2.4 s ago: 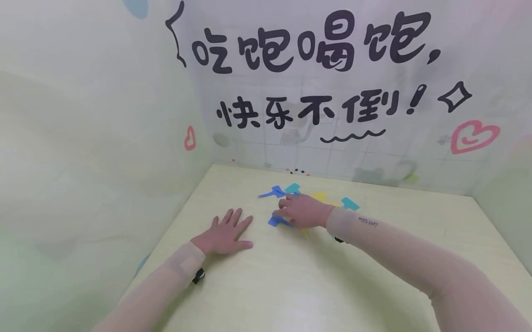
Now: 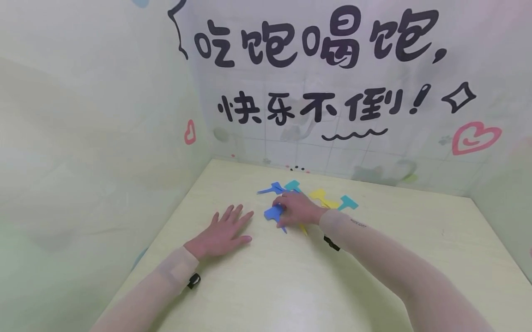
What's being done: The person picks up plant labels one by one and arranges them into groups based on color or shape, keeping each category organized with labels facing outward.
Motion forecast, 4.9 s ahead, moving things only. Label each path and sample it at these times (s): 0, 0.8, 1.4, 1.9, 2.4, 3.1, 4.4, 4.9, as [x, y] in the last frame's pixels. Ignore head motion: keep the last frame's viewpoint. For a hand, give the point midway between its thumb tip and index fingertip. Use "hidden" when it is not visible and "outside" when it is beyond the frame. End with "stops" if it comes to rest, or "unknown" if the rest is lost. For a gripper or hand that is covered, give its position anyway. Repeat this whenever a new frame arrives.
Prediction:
blue T-shaped plant label: [274, 215] [269, 216] [249, 221] [233, 226] [229, 233] stops
left hand: [244, 224] [245, 217] [237, 218] [220, 223] [219, 232] [221, 237] stops
right hand: [266, 216] [265, 213] [245, 218] [229, 222] [225, 229] [252, 202] [262, 203] [261, 192]

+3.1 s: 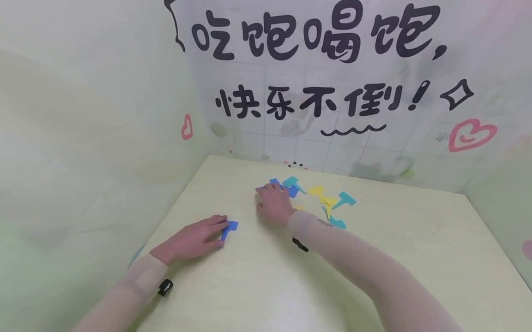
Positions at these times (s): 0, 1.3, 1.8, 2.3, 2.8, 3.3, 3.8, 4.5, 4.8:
blue T-shaped plant label: [274, 183] [266, 189] [267, 189] [267, 188] [266, 189] [270, 191] [269, 192] [257, 205] [249, 216]
right hand: [250, 197] [261, 198] [260, 188] [259, 189] [260, 190] [263, 189] [264, 190] [251, 203] [243, 213]

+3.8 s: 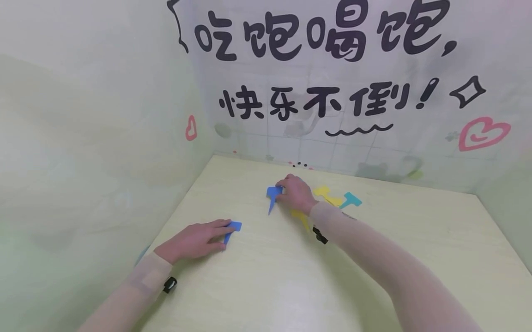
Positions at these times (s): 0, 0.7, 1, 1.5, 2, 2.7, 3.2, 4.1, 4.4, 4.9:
blue T-shaped plant label: [274, 195] [261, 207] [253, 219] [244, 228] stops
left hand: [223, 237] [220, 237] [220, 237] [217, 237] [216, 237] [216, 238] [217, 234] [233, 235] [236, 236] [237, 239]
right hand: [268, 192] [255, 205] [247, 216] [239, 225] [239, 228] [238, 229] [238, 228] [283, 192] [286, 193] [287, 197]

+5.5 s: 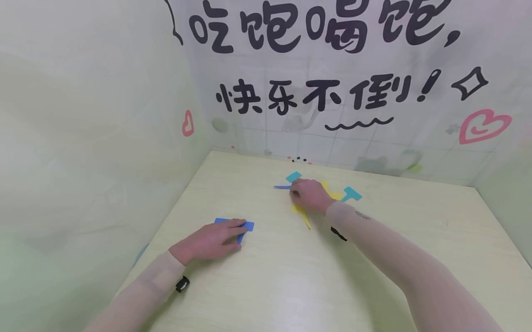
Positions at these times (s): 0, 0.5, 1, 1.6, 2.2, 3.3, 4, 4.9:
blue T-shaped plant label: [292, 187] [294, 187] [289, 190] [289, 190] [286, 189] [288, 194] [285, 204] [267, 227]
right hand: [284, 194] [287, 191] [285, 192] [282, 189] [278, 192] [283, 193] [280, 202] [263, 226]

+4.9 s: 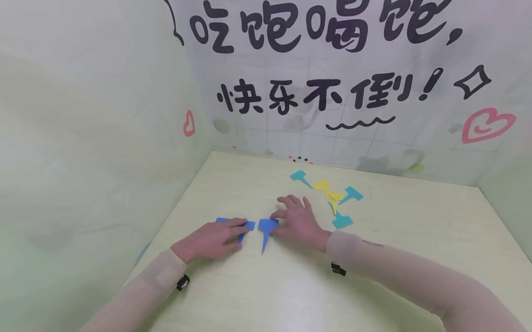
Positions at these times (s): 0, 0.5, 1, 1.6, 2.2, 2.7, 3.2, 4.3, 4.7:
left hand: [238, 236] [237, 238] [237, 237] [240, 231] [258, 239] [259, 239] [259, 241] stops
right hand: [263, 225] [260, 231] [258, 230] [260, 225] [293, 211] [296, 212] [295, 210] [300, 206] [303, 207]

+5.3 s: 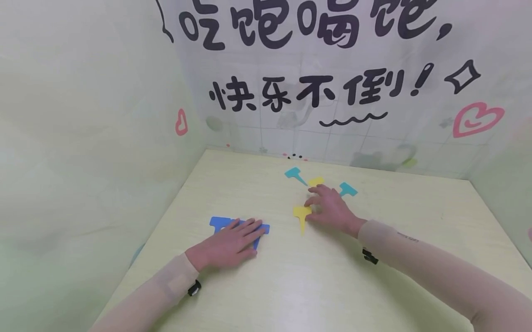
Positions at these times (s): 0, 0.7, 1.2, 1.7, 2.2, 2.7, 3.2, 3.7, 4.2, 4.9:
yellow T-shaped plant label: [302, 214] [287, 227] [280, 231] [279, 233] stops
left hand: [254, 239] [253, 238] [254, 241] [253, 244] [259, 235] [271, 235] [276, 240] stops
right hand: [298, 213] [284, 226] [277, 231] [276, 233] [281, 220] [305, 200] [319, 193] [321, 196] [325, 194] [334, 195]

